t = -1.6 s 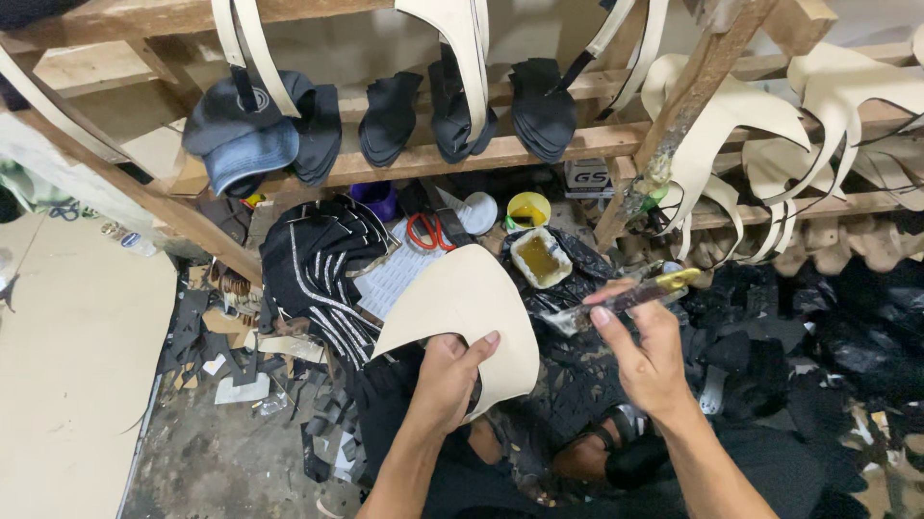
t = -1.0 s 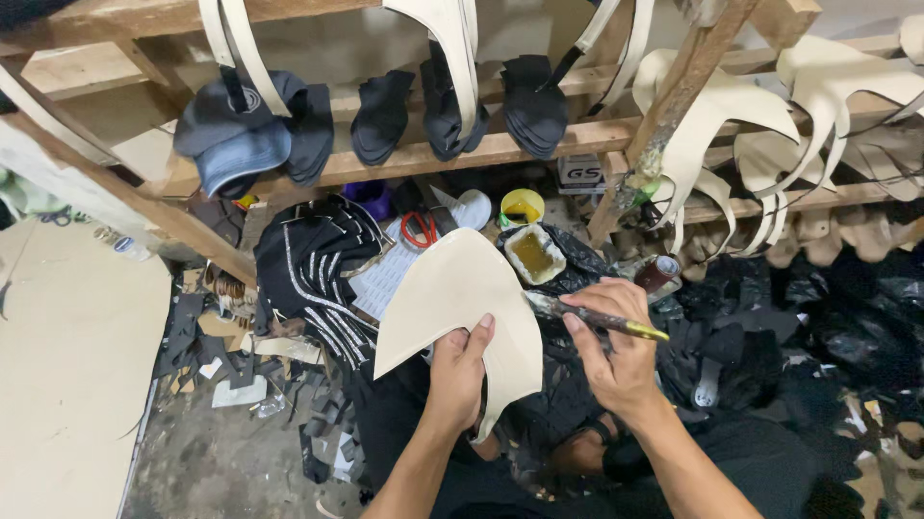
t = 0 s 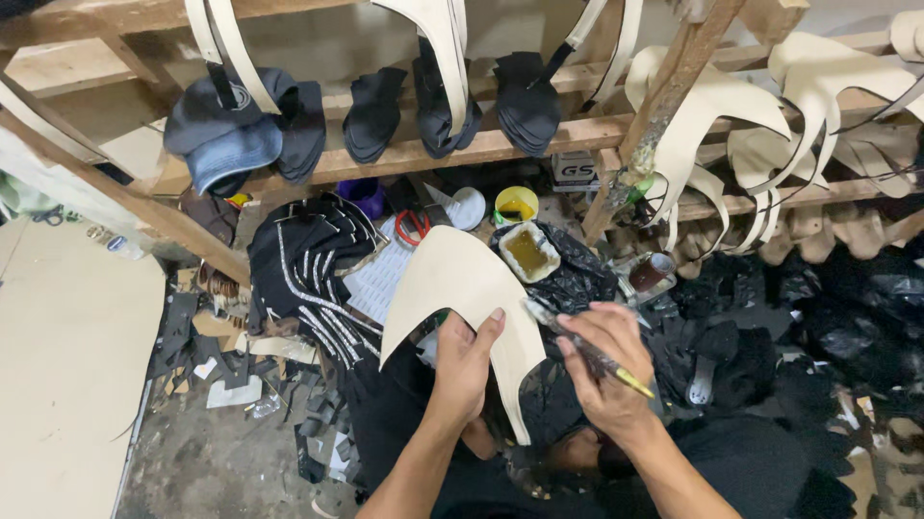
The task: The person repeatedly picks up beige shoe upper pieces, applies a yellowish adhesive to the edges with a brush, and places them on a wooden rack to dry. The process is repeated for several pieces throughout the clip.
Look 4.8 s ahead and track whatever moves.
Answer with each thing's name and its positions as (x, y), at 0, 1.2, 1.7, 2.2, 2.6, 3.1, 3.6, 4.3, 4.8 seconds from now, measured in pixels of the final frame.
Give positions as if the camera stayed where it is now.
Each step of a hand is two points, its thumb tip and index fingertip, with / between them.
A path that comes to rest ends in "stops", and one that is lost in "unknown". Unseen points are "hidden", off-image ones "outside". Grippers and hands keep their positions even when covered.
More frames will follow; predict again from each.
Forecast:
glue brush with yellow-tipped handle: (586, 347) (599, 302) (600, 337) (604, 344) (642, 319) (687, 361) (685, 373) (686, 380) (669, 375)
beige shoe upper piece: (462, 281) (462, 279) (458, 283) (464, 260) (528, 299) (511, 282) (502, 280) (493, 280) (490, 273)
left hand: (494, 312)/(493, 294) (501, 309)/(501, 295) (462, 296)/(465, 276) (469, 277)/(489, 267) (565, 328)/(573, 322) (554, 291)/(560, 296) (536, 282)/(550, 283) (533, 288)/(541, 286) (527, 285)/(538, 280)
right hand: (563, 342)/(567, 326) (574, 310)/(569, 299) (579, 339)/(571, 324) (563, 375)/(593, 298) (596, 356)/(649, 280) (660, 342)/(672, 313) (660, 356)/(652, 340) (658, 358)/(649, 346) (652, 360)/(644, 349)

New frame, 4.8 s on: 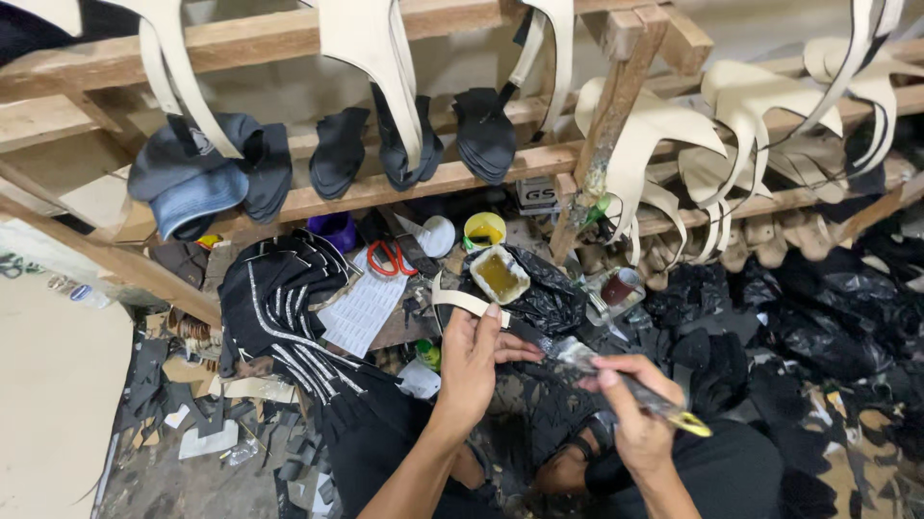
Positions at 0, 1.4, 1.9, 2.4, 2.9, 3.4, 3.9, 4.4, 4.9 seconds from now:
glue brush with yellow-tipped handle: (632, 386) (601, 352) (635, 347) (709, 353) (708, 366) (710, 361) (714, 366) (719, 379) (724, 378)
beige shoe upper piece: (456, 300) (528, 319) (481, 256) (646, 140) (779, 122) (724, 6) outside outside outside
left hand: (491, 309)/(503, 303) (512, 335)/(542, 341) (486, 301)/(480, 285) (596, 207)/(607, 204) (667, 205)/(667, 191) (641, 95)/(649, 86) outside outside outside
right hand: (616, 374)/(607, 363) (563, 406)/(601, 292) (593, 388)/(644, 301) (665, 364)/(730, 324) (670, 375)/(735, 338) (675, 371)/(732, 341) (677, 375)/(734, 344) (686, 385)/(741, 355) (688, 385)/(746, 353)

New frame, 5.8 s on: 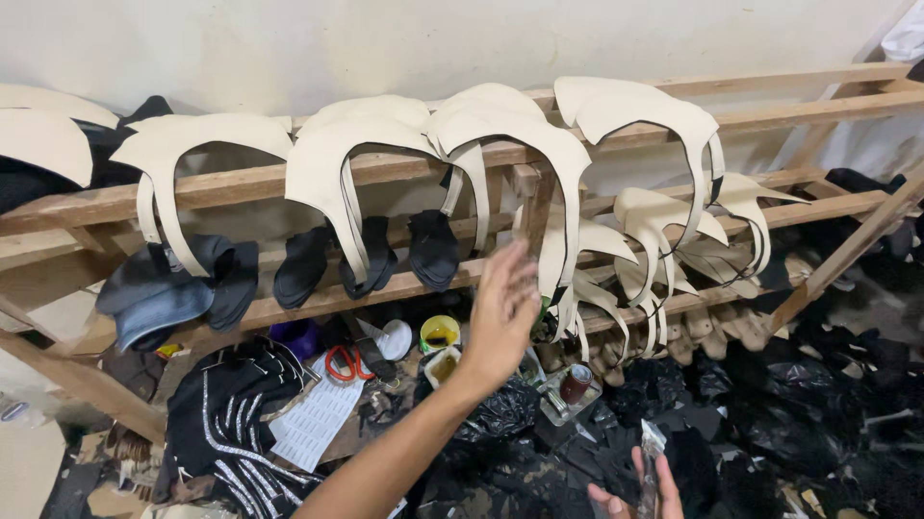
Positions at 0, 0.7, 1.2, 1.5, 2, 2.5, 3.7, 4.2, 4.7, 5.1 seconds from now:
glue brush with yellow-tipped handle: (650, 473) (481, 450) (473, 457) (479, 458) (473, 451) (472, 430) (472, 377) (477, 404) (476, 405) (478, 417)
beige shoe upper piece: hidden hidden (209, 407) (209, 406) (285, 420) (400, 469) outside outside outside outside
left hand: (533, 298)/(522, 247) (379, 481)/(382, 457) (233, 433)/(181, 445) (220, 435)/(183, 442) (252, 497)/(272, 447) (383, 469)/(394, 459) (361, 496)/(372, 482) (405, 475)/(414, 434) (407, 480)/(415, 435) (397, 466)/(398, 421)
right hand: (621, 483)/(664, 449) (467, 458)/(472, 420) (459, 465)/(464, 429) (464, 465)/(470, 430) (455, 464)/(470, 421) (442, 462)/(464, 407) (468, 391)/(478, 383) (449, 421)/(447, 407) (453, 419)/(451, 407) (453, 434)/(449, 420)

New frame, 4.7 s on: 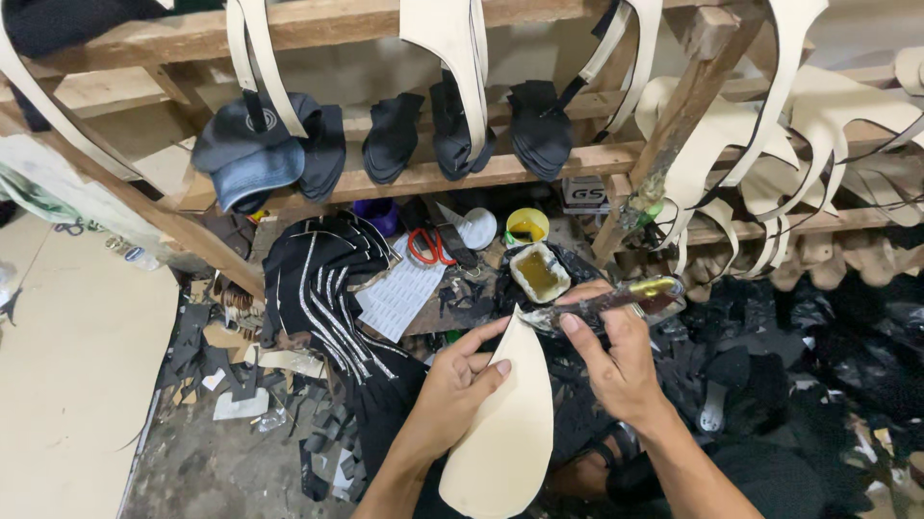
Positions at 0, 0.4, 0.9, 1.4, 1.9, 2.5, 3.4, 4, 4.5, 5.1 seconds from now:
glue brush with yellow-tipped handle: (595, 304) (598, 317) (596, 309) (580, 336) (586, 300) (552, 275) (588, 303) (597, 310) (579, 321) (569, 316)
beige shoe upper piece: (508, 415) (505, 401) (516, 410) (494, 371) (505, 343) (482, 381) (519, 373) (505, 364) (492, 349) (474, 337)
left hand: (510, 367)/(516, 325) (498, 351)/(497, 309) (507, 360)/(509, 319) (467, 328)/(460, 293) (496, 361)/(499, 343) (460, 383)/(473, 374) (496, 381)/(507, 355) (484, 370)/(494, 355) (474, 357)/(486, 347) (457, 345)/(467, 334)
right hand: (567, 316)/(564, 302) (567, 331)/(564, 316) (565, 324)/(562, 307) (562, 359)/(558, 343) (551, 328)/(565, 275) (547, 280)/(559, 275) (566, 316)/(561, 301) (578, 330)/(570, 316) (567, 334)/(560, 317) (563, 329)/(558, 315)

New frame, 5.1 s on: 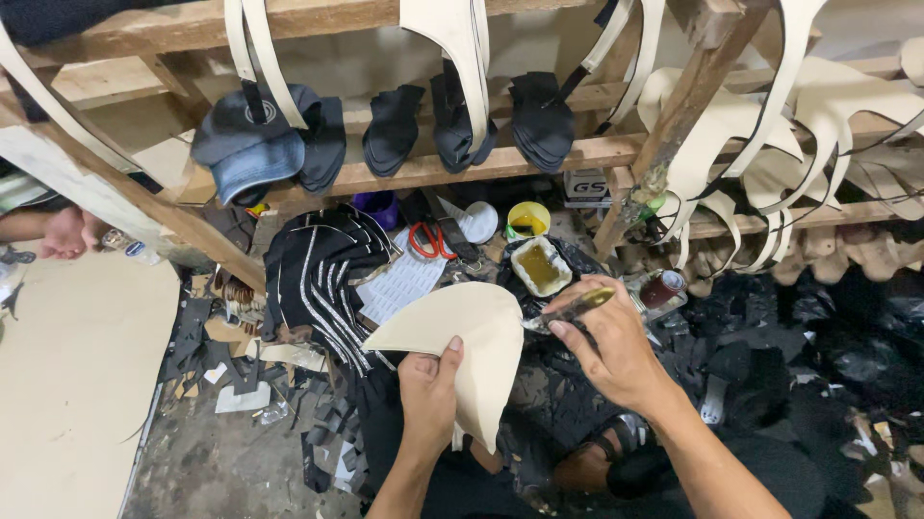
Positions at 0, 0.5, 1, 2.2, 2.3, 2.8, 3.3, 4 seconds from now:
glue brush with yellow-tipped handle: (569, 310) (553, 268) (603, 288) (602, 298) (586, 301) (584, 307) (573, 317) (582, 315)
beige shoe upper piece: (474, 332) (456, 352) (481, 336) (488, 336) (493, 337) (486, 330) (477, 325) (472, 301)
left hand: (457, 340)/(467, 328) (451, 374)/(458, 357) (481, 359)/(478, 335) (482, 358)/(483, 332) (486, 358)/(486, 334) (478, 351)/(479, 328) (474, 348)/(472, 325) (494, 331)/(497, 310)
right hand: (563, 323)/(557, 309) (548, 279)/(555, 274) (570, 303)/(569, 290) (576, 302)/(577, 287) (569, 313)/(567, 296) (565, 317)/(562, 302) (554, 332)/(550, 320) (544, 350)/(571, 283)

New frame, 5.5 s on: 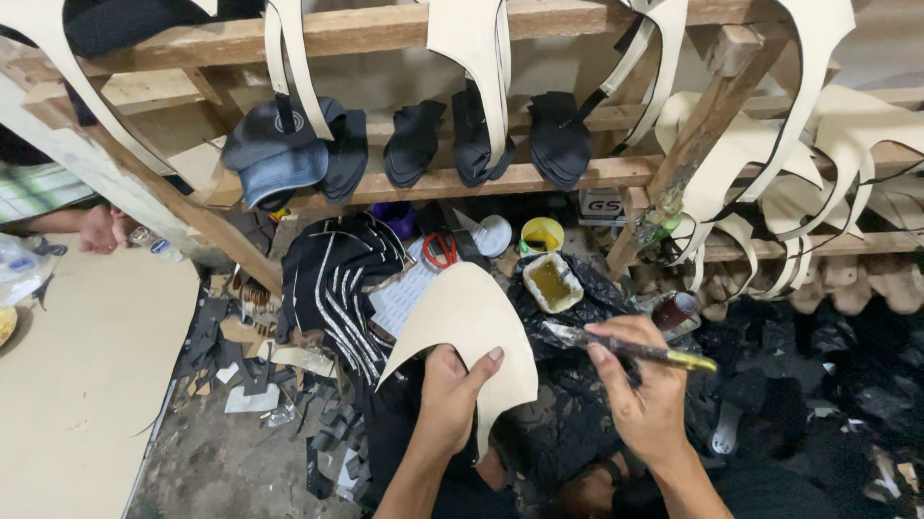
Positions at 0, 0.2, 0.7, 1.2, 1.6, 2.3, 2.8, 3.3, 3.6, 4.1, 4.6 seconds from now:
glue brush with yellow-tipped handle: (630, 347) (590, 382) (604, 364) (612, 385) (612, 403) (602, 373) (656, 376) (683, 382) (684, 424) (682, 423) (703, 436)
beige shoe upper piece: (466, 317) (460, 306) (449, 298) (440, 294) (443, 291) (446, 282) (536, 323) (531, 317) (517, 303) (506, 301) (500, 299)
left hand: (497, 352)/(491, 328) (502, 343)/(499, 323) (494, 333)/(494, 320) (484, 322)/(483, 310) (481, 319)/(482, 309) (459, 296)/(472, 287) (560, 353)/(569, 348) (549, 326)/(556, 330) (546, 314)/(547, 312) (526, 303)/(529, 299) (521, 302)/(524, 299)
right hand: (593, 349)/(593, 331) (562, 369)/(569, 348) (572, 365)/(570, 351) (574, 382)/(573, 368) (564, 391)/(568, 376) (557, 407)/(593, 333) (600, 399)/(666, 332) (623, 393)/(694, 332) (648, 402)/(673, 366) (649, 394)/(638, 378) (665, 404)/(654, 387)

